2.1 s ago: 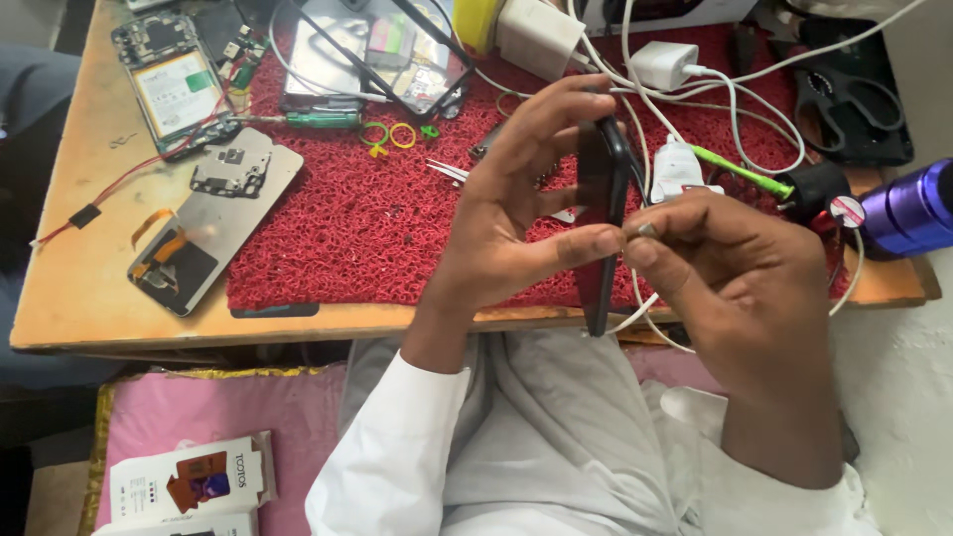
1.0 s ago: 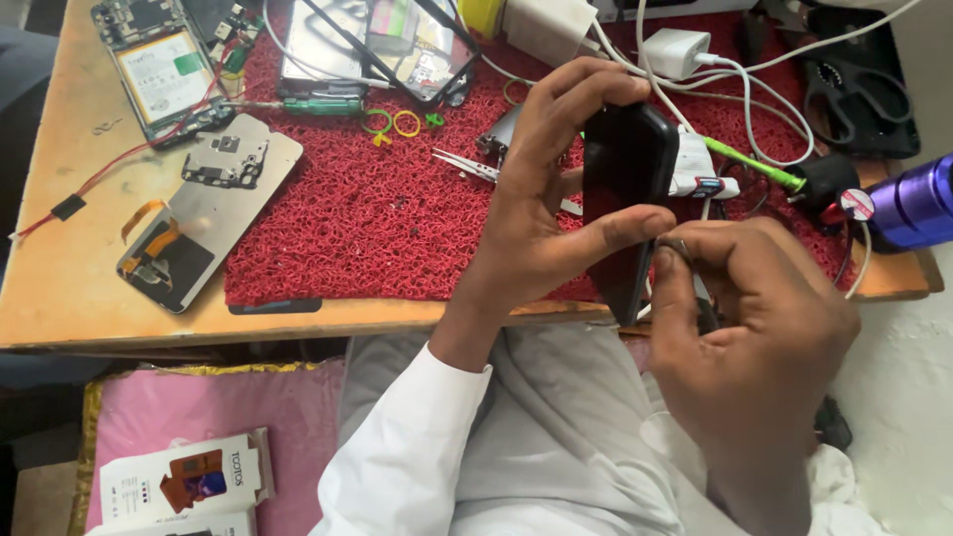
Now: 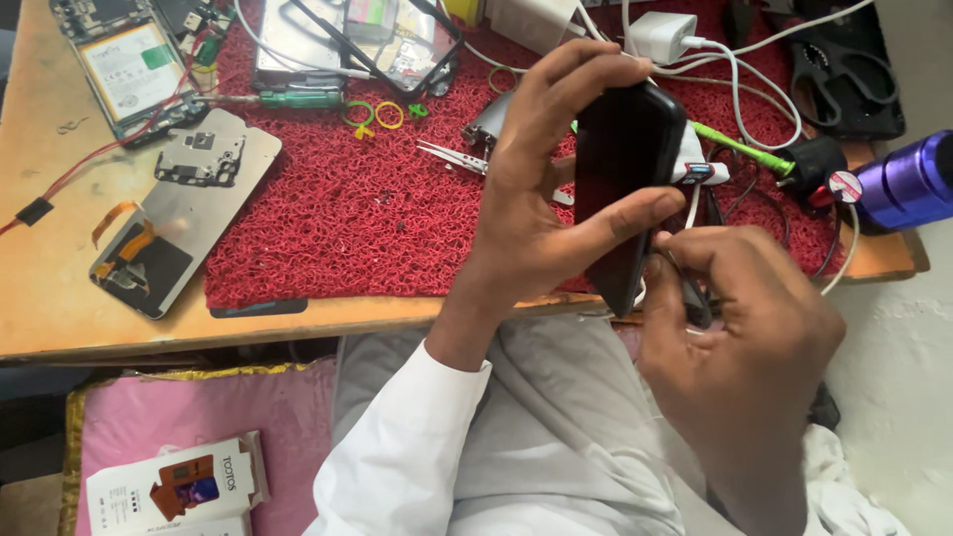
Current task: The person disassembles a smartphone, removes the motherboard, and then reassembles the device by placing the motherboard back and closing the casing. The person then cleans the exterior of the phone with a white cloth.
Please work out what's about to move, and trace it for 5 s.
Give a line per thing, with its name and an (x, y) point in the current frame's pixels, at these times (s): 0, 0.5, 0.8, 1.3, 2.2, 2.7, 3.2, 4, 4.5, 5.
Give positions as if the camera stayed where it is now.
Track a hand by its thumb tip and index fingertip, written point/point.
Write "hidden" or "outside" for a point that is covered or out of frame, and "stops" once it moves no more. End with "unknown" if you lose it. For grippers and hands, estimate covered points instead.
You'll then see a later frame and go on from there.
black smartphone: (625, 194) (625, 196) (637, 198) (618, 188) (624, 183) (609, 179) (577, 169) (526, 195) (523, 206) (518, 205)
small metal pry pick: (663, 253) (651, 272) (654, 275) (640, 285) (633, 296) (627, 298) hidden hidden hidden hidden
left hand: (669, 204)/(630, 85) (663, 204)/(630, 82) (678, 213)/(651, 91) (660, 195)/(623, 76) (667, 197)/(628, 77) (654, 185)/(604, 72) (593, 142)/(530, 53) (478, 164)/(421, 132) (470, 176)/(408, 154) (463, 173)/(406, 156)
right hand: (660, 264)/(666, 254) (657, 288)/(650, 274) (652, 297)/(649, 282) (643, 296)/(641, 283) (634, 319)/(633, 308) (631, 313)/(638, 302) (645, 285)/(655, 275) (595, 276)/(642, 245) (574, 262)/(639, 240) (557, 246)/(618, 237)

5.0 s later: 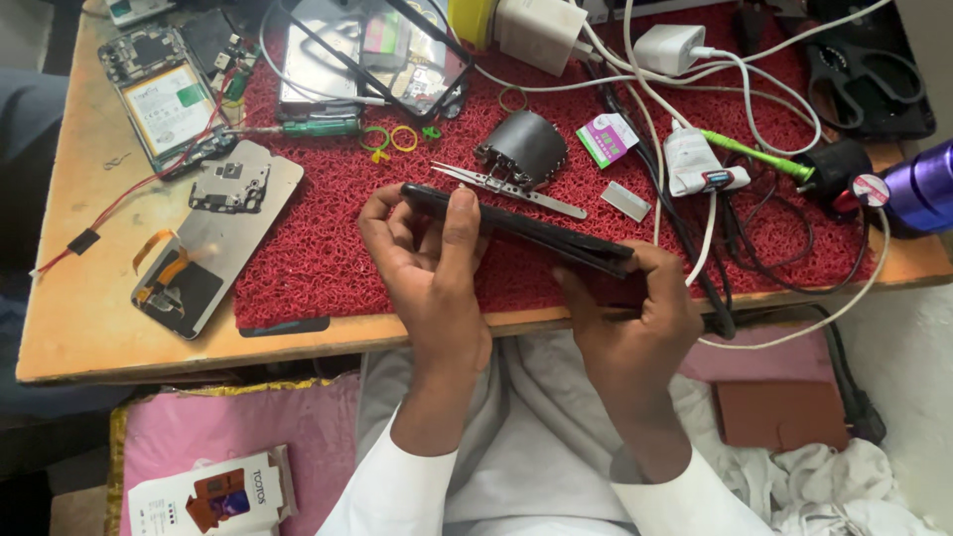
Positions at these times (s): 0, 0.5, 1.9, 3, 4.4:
black smartphone: (517, 231) (516, 227) (516, 229) (528, 257) (502, 218)
left hand: (462, 204)/(409, 189) (462, 196)/(413, 183) (450, 198)/(405, 187) (457, 249)/(416, 183) (475, 189)/(409, 125)
right hand: (558, 269)/(616, 258) (558, 267)/(607, 255) (562, 274)/(612, 256) (654, 290)/(624, 236) (591, 295)/(567, 219)

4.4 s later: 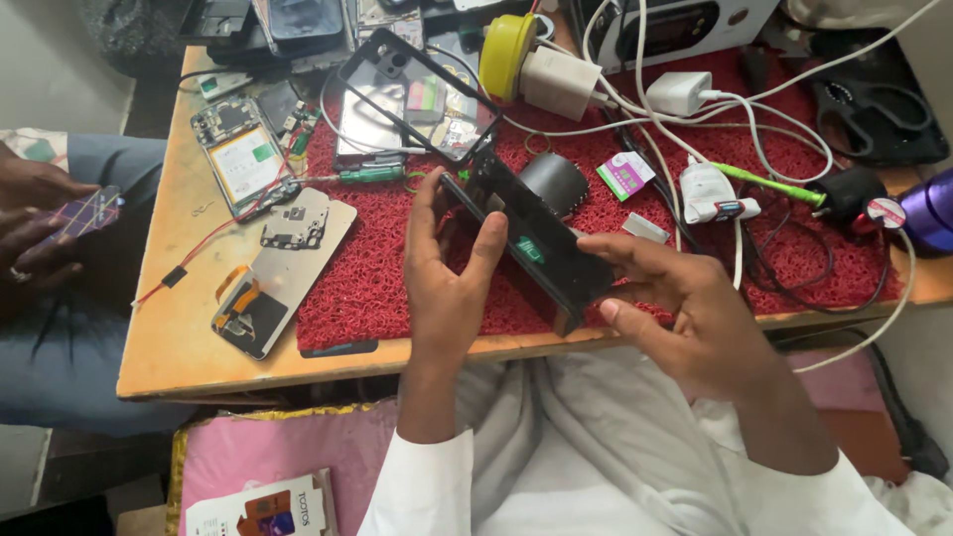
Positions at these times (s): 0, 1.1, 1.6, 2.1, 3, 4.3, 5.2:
black smartphone: (524, 243) (507, 262) (498, 259) (501, 265) (500, 251) (518, 266) (516, 271)
left hand: (499, 218)/(443, 166) (530, 290)/(450, 174) (526, 288)/(461, 182) (534, 303)/(464, 190) (521, 294)/(464, 184) (545, 302)/(460, 176) (532, 294)/(460, 177)
right hand: (606, 311)/(582, 243) (580, 335)/(551, 250) (567, 326)/(545, 241) (545, 331)/(528, 203) (541, 302)/(513, 186) (512, 254)/(485, 187) (492, 217)/(483, 186)

